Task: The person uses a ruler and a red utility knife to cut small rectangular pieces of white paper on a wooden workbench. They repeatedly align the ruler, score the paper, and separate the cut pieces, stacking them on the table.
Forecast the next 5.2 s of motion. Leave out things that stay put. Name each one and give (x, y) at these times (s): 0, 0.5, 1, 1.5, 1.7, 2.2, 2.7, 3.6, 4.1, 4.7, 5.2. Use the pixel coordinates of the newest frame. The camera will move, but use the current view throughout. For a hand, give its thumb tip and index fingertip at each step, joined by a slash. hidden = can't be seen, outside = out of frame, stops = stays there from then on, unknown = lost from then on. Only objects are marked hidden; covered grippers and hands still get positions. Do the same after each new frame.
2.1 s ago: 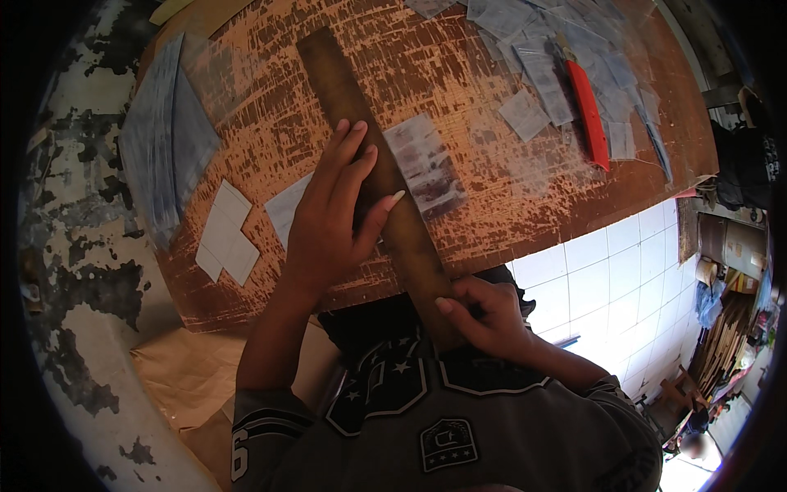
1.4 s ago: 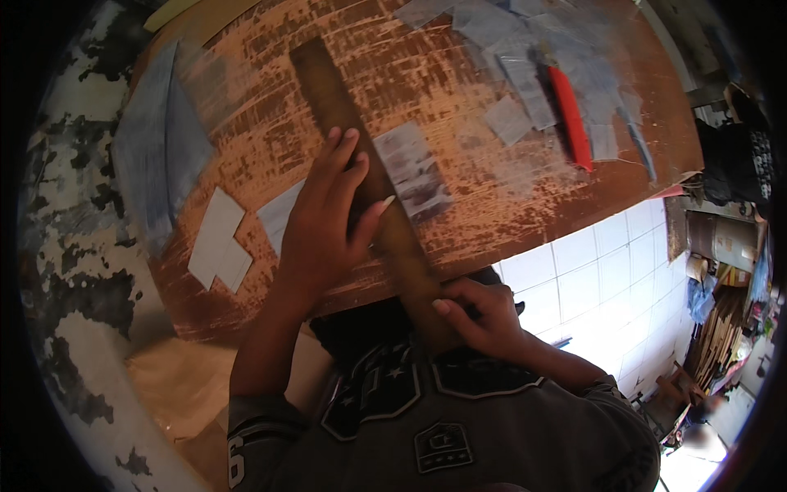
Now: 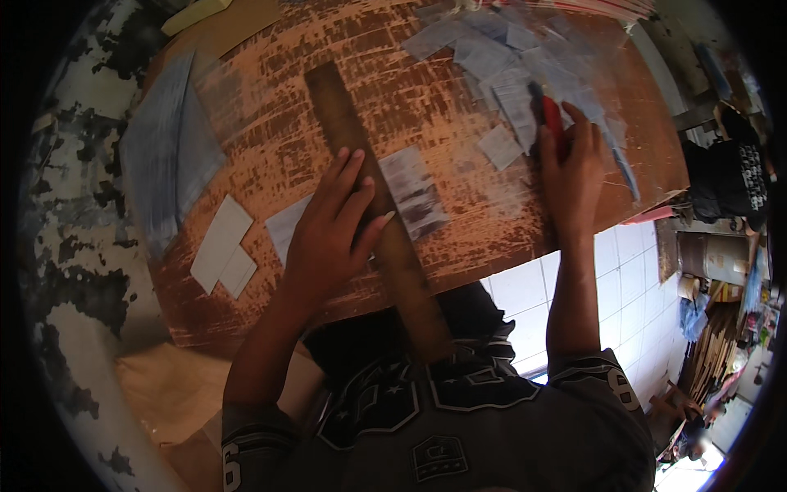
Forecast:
red utility knife: (552, 125) (564, 121) (597, 129) (553, 182) (565, 188) (621, 140) (573, 145) (420, 207) (412, 212) (421, 234) (444, 293)
left hand: (379, 217)/(370, 185) (380, 218)/(369, 189) (390, 215)/(375, 188) (382, 208)/(375, 187) (385, 211)/(376, 184) (396, 242)/(372, 181) (397, 256)/(370, 180) (398, 255)/(370, 179) (404, 253)/(373, 174) stops
right hand: (547, 129)/(566, 106) (556, 123)/(578, 107) (602, 120)/(599, 106) (561, 202)/(564, 152) (566, 206)/(572, 171) (618, 174)/(626, 128) (570, 172)/(580, 123) (438, 228)/(419, 180) (427, 236)/(410, 186) (437, 267)/(426, 223) (468, 326)/(453, 281)

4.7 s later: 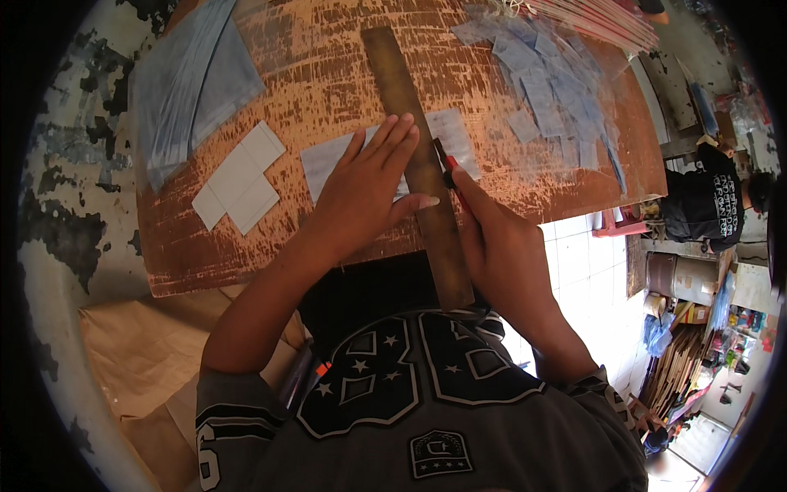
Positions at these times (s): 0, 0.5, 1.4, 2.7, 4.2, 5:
red utility knife: (459, 182) (474, 239) (453, 158) (462, 154) (456, 152) (477, 240)
right hand: (468, 216)/(462, 175) (490, 276)/(482, 229) (458, 182)/(454, 135) (469, 174)/(464, 131) (461, 170)/(455, 128) (493, 267)/(482, 225)

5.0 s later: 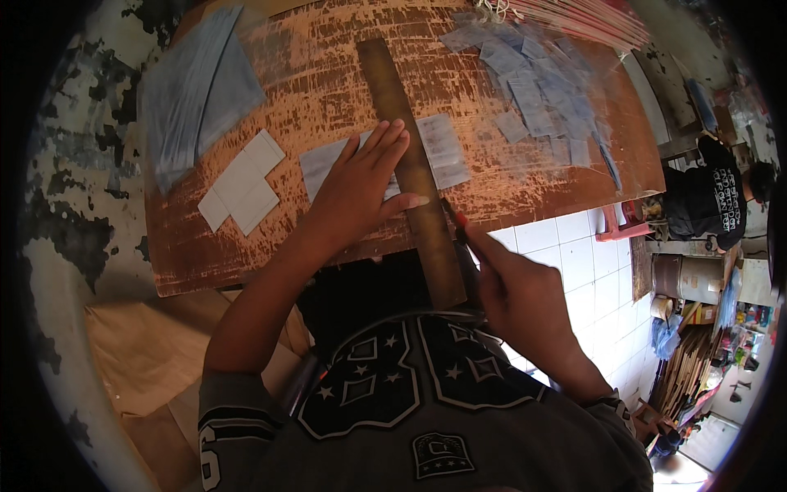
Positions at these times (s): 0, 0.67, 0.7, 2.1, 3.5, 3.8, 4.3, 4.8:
red utility knife: (467, 236) (440, 154) (440, 154) (445, 176) (452, 189) (453, 148) (507, 179) (570, 134)
small clear plastic offcut: (443, 151) (443, 151) (443, 151) (443, 151) (443, 151) (448, 157) (478, 148) (503, 137)
right hand: (485, 263)/(472, 222) (448, 180)/(438, 135) (447, 180)/(438, 136) (459, 205)/(446, 162) (463, 221)/(453, 178) (458, 178)/(451, 133) (517, 215)/(506, 167) (565, 170)/(566, 132)

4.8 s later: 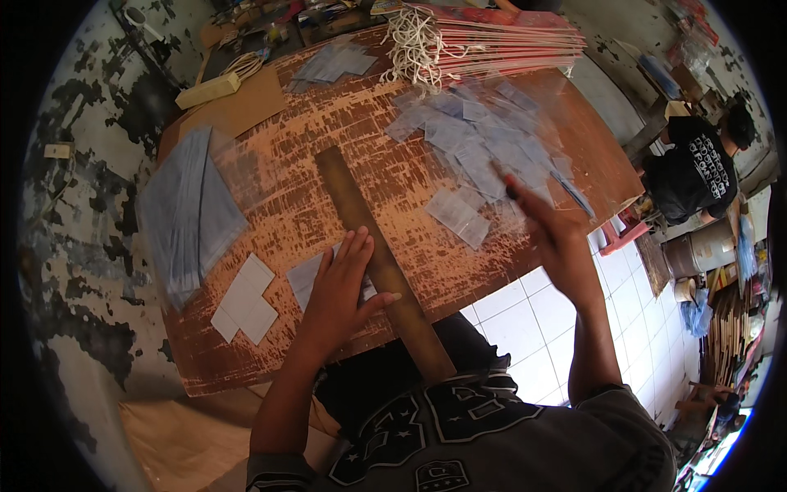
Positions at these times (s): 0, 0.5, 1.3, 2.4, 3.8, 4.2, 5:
long brown ruler: (381, 264) (381, 264) (399, 261) (441, 153) (450, 156) stops
red utility knife: (516, 194) (488, 125) (494, 139) stops
stack of clear plastic sheets: (337, 276) (337, 276) (337, 276) (337, 276) (335, 281) (333, 258) (342, 254)
left hand: (399, 300)/(367, 238) (390, 292)/(364, 235) (369, 272)/(358, 231) (276, 292)/(280, 276) (311, 318)/(294, 312) (297, 294)/(287, 294) (314, 293)/(311, 283)
right hand: (525, 227)/(517, 189) (498, 138)/(499, 111) (444, 326)/(461, 313) (463, 222)/(467, 210) (401, 254)/(393, 227) (401, 234)/(392, 221) (404, 224)/(400, 219)

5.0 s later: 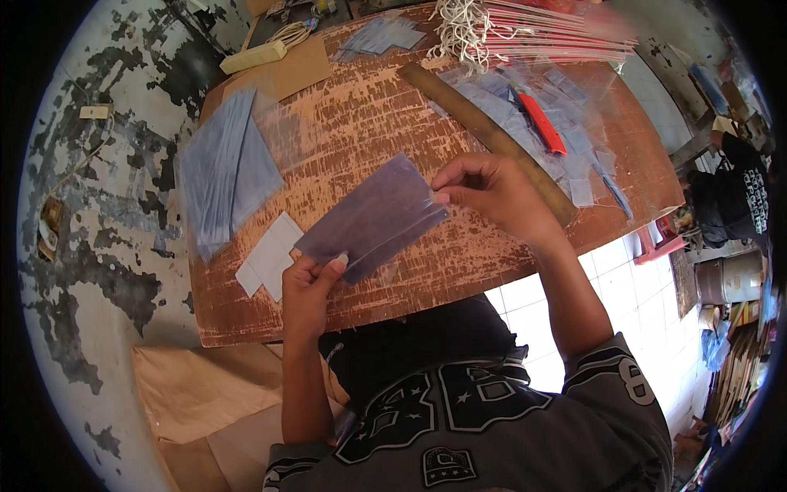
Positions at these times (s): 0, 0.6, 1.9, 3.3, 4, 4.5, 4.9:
stack of clear plastic sheets: (373, 219) (372, 206) (460, 197) (396, 220) (376, 213) (347, 222) (341, 226)
white paper box template: (269, 257) (269, 257) (269, 260) (343, 271) (354, 236) (353, 223) (348, 228)
left hand: (341, 256)/(340, 246) (349, 260)/(352, 242) (260, 276)/(237, 264) (323, 232)/(311, 206) (320, 245)/(327, 248) (331, 232)/(339, 232) (323, 237)/(314, 218)
right hand: (439, 196)/(435, 190) (468, 176)/(462, 153) (486, 203)/(468, 198) (424, 216)/(416, 219) (403, 211)/(396, 217) (385, 211)/(376, 217) (378, 218)/(367, 217)

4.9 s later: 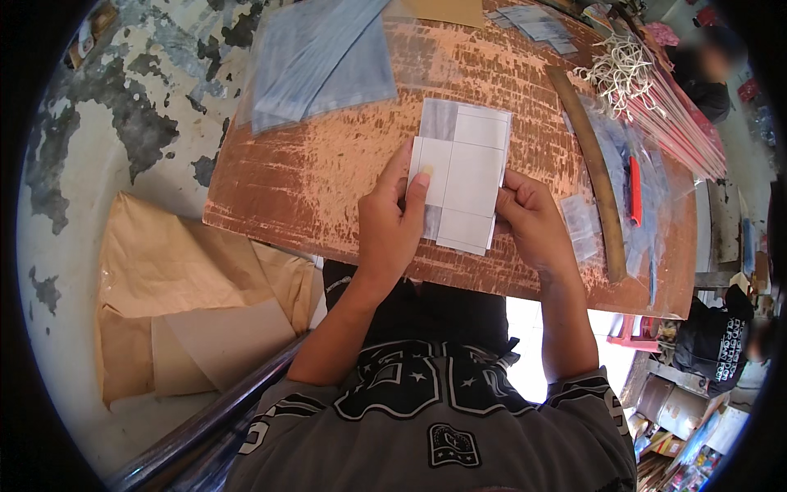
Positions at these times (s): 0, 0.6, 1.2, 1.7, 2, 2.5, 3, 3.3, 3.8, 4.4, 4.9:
stack of clear plastic sheets: (461, 175) (462, 184) (455, 182) (462, 151) (458, 163) (450, 155) (469, 182) (470, 187) (467, 193) (466, 210) (456, 196)
white paper box template: (462, 180) (467, 188) (461, 185) (470, 158) (465, 172) (460, 159) (476, 181) (478, 185) (476, 190) (474, 207) (483, 194)
left hand: (427, 173)/(421, 148) (428, 180)/(414, 141) (423, 174)/(410, 141) (422, 167)/(422, 153) (417, 177)/(418, 174) (421, 175)/(421, 181) (438, 185)/(438, 197) (435, 190)/(438, 202) (433, 196)/(435, 201) (427, 180)/(417, 146) (413, 171)/(402, 142)
right hand: (487, 186)/(469, 177) (488, 200)/(470, 185) (497, 181)/(470, 186) (489, 180)/(480, 160) (488, 183)/(481, 161) (488, 178)/(481, 161) (503, 193)/(485, 182) (506, 193)/(488, 185) (506, 195)/(488, 192) (502, 203)/(488, 205) (511, 185)/(499, 176)

